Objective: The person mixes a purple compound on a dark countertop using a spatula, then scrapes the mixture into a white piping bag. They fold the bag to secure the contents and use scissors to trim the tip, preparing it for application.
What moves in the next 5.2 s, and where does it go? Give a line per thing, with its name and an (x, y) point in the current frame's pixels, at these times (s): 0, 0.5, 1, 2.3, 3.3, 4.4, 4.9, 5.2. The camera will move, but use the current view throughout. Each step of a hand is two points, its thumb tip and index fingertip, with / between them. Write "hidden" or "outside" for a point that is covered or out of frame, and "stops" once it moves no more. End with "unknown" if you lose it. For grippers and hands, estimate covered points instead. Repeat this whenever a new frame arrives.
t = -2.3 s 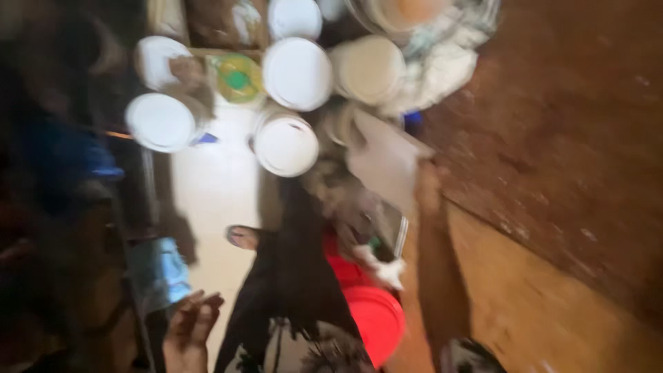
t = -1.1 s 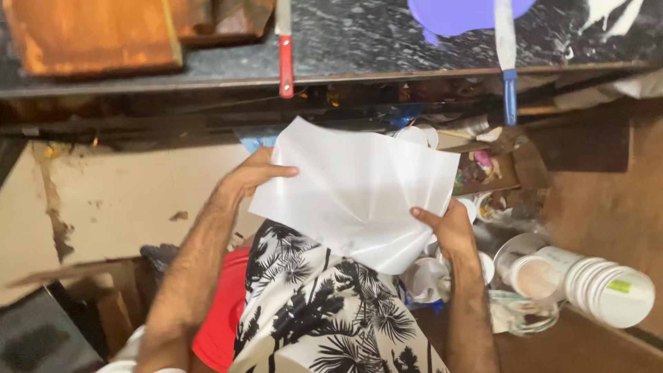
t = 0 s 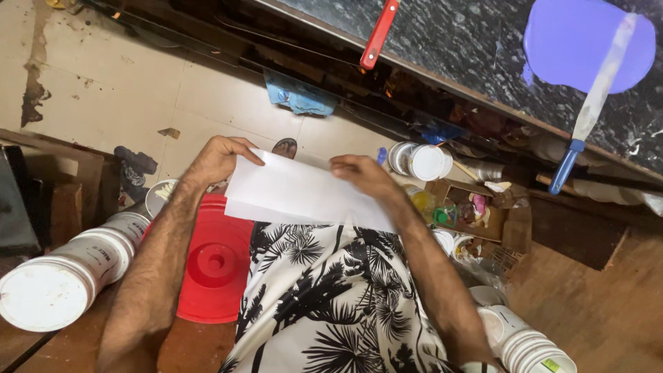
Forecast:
white paper piping cone: (300, 194) (316, 171) (292, 162) (381, 140) (338, 118) (335, 146) (333, 170) (334, 159)
left hand: (244, 165)/(263, 163) (317, 143)/(317, 138) (305, 123)/(304, 131) (303, 60)/(306, 65) (345, 129)/(346, 120) (304, 113)/(307, 98) (290, 155)/(315, 131) (297, 112)/(287, 82)
right hand: (337, 171)/(333, 165) (319, 144)/(321, 141) (308, 130)/(313, 128) (401, 148)/(399, 143) (372, 127)/(361, 94) (401, 160)/(403, 152) (410, 176)/(408, 167) (409, 176)/(406, 165)

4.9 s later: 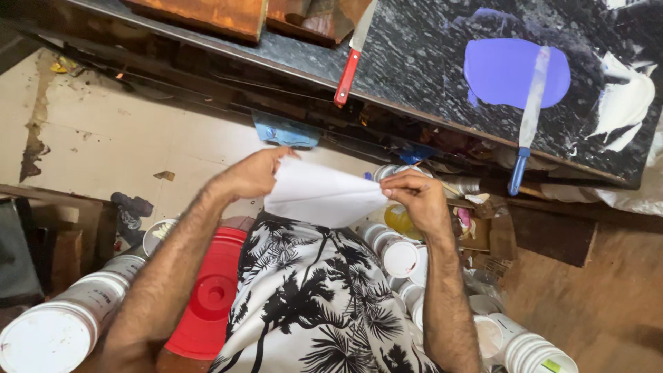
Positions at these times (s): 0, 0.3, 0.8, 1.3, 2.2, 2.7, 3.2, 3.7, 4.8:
white paper piping cone: (321, 194) (321, 184) (320, 176) (321, 163) (379, 151) (418, 145) (399, 137) (360, 132) (360, 126)
blue-handled spatula: (530, 117) (530, 117) (530, 117) (530, 117) (530, 117) (530, 117) (567, 122) (454, 105) (462, 133)
left hand: (283, 185)/(303, 162) (287, 148)/(276, 125) (304, 165)/(309, 155) (309, 158)/(308, 120) (348, 122)/(332, 120) (391, 123)/(374, 121) (375, 123)/(370, 123) (342, 126)/(337, 124) (357, 138)/(354, 128)
right hand: (387, 192)/(384, 185) (386, 192)/(382, 184) (389, 180)/(386, 173) (397, 175)/(395, 166) (450, 175)/(447, 152) (508, 162)/(505, 159) (548, 165)/(561, 154) (441, 140)/(453, 129) (459, 169)/(449, 172)

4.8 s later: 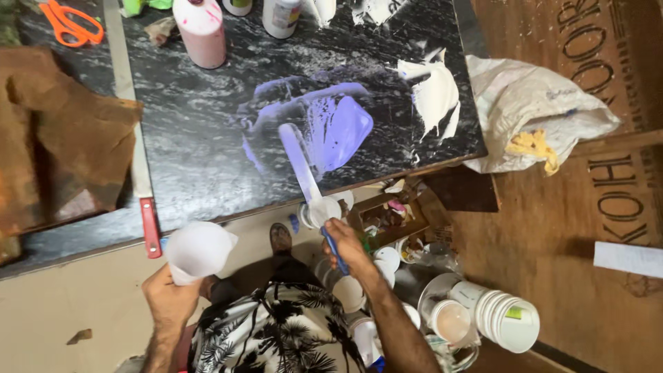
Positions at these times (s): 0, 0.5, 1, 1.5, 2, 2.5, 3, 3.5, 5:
white paper piping cone: (199, 251) (198, 255) (216, 241) (235, 248) (261, 290) (280, 298) (280, 248) (195, 280) (206, 269)
blue-handled spatula: (311, 192) (388, 147) (287, 200) (342, 258) (301, 287) (367, 320) (502, 226) (370, 135) (338, 185)
left hand: (201, 264)/(193, 257) (223, 259)/(212, 251) (200, 260)/(192, 260) (208, 244)/(195, 252) (230, 250)/(216, 261) (253, 249)/(237, 260) (253, 234)/(241, 232) (224, 258)/(214, 257) (234, 258)/(222, 259)
right hand: (329, 221)/(323, 227) (405, 163)/(407, 147) (323, 233)/(318, 214) (409, 247)/(385, 210) (385, 292)/(336, 249) (447, 326)/(394, 272) (543, 281)/(508, 226) (378, 158)/(383, 145) (361, 209)/(360, 189)

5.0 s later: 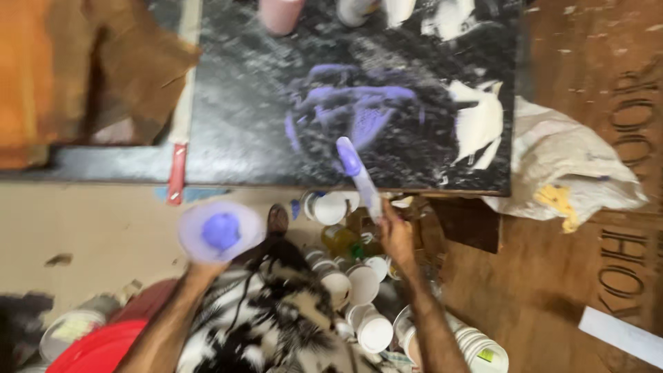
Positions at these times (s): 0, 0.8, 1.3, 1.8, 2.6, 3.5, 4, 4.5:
white paper piping cone: (220, 232) (264, 178) (230, 245) (216, 285) (163, 301) (142, 309) (210, 289) (228, 214)
blue-handled spatula: (366, 189) (312, 217) (355, 159) (317, 171) (403, 151) (369, 161) (410, 143) (324, 179)
left hand: (249, 230)/(238, 227) (242, 169)/(230, 170) (262, 235)/(247, 228) (277, 256)/(265, 253) (227, 265)/(205, 258) (213, 260)/(187, 251) (267, 250)/(248, 240) (252, 209)/(232, 192)
right hand: (380, 218)/(384, 199) (341, 285)/(346, 259) (337, 206)/(359, 187) (323, 215)/(328, 198) (399, 176)/(404, 171) (350, 205)/(362, 184) (414, 183)/(413, 174) (343, 218)/(350, 196)

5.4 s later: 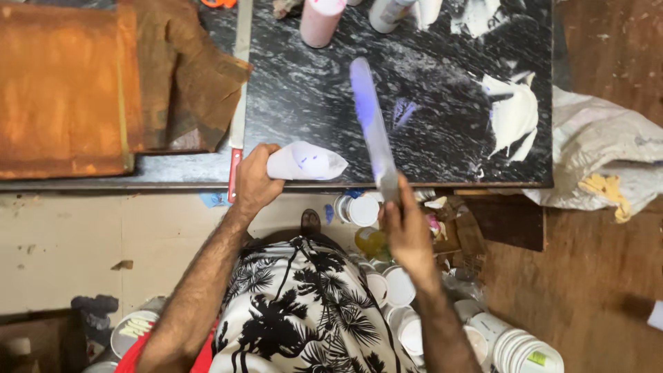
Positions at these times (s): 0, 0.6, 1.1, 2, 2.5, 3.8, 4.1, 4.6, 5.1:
white paper piping cone: (305, 163) (252, 198) (212, 225) (216, 269) (243, 246) (294, 188) (269, 200) (212, 235) (161, 252)
blue-handled spatula: (379, 150) (371, 152) (483, 164) (388, 169) (460, 145) (401, 158) (380, 145) (475, 177) (455, 144)
left hand: (281, 166)/(277, 149) (286, 203)/(278, 194) (281, 227)/(268, 207) (271, 249)/(250, 227) (288, 237)/(270, 217) (286, 196)/(274, 173) (284, 208)/(266, 185) (265, 237)/(256, 230) (226, 255)/(217, 248)
right hand: (390, 198)/(399, 170) (367, 193)/(377, 167) (468, 193)/(469, 187) (369, 207)/(380, 183) (466, 174)/(472, 156) (390, 197)/(401, 182) (377, 199)/(385, 170) (463, 209)/(468, 199) (446, 166)/(443, 170)

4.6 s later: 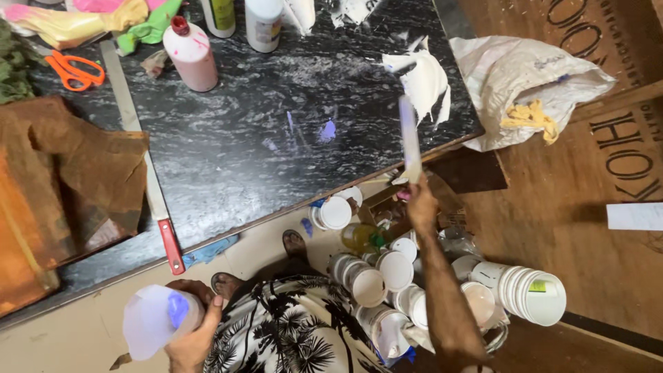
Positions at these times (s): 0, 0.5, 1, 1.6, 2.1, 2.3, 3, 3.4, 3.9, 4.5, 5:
white paper piping cone: (161, 319) (119, 354) (133, 347) (205, 302) (240, 267) (251, 241) (246, 209) (244, 214) (226, 253) (230, 291) (240, 287)
blue-handled spatula: (411, 153) (381, 130) (276, 218) (340, 152) (355, 173) (307, 224) (326, 146) (315, 168) stops
left hand: (220, 296)/(208, 295) (194, 326)/(180, 324) (201, 308)/(164, 293) (249, 283)/(239, 277) (271, 259)/(248, 251) (265, 244)/(239, 231) (233, 225)/(223, 207) (250, 234)/(220, 216) (249, 250)/(211, 237) (263, 310)/(254, 264) (268, 299)/(264, 256)
right hand: (413, 187)/(414, 175) (383, 152)/(382, 156) (316, 253)/(309, 233) (364, 192)/(362, 189) (390, 195)/(379, 183) (343, 233)/(331, 222) (349, 183)/(350, 160) (275, 242)/(263, 211) (226, 245)/(231, 241) (232, 277)/(220, 276) (241, 276)/(212, 270)

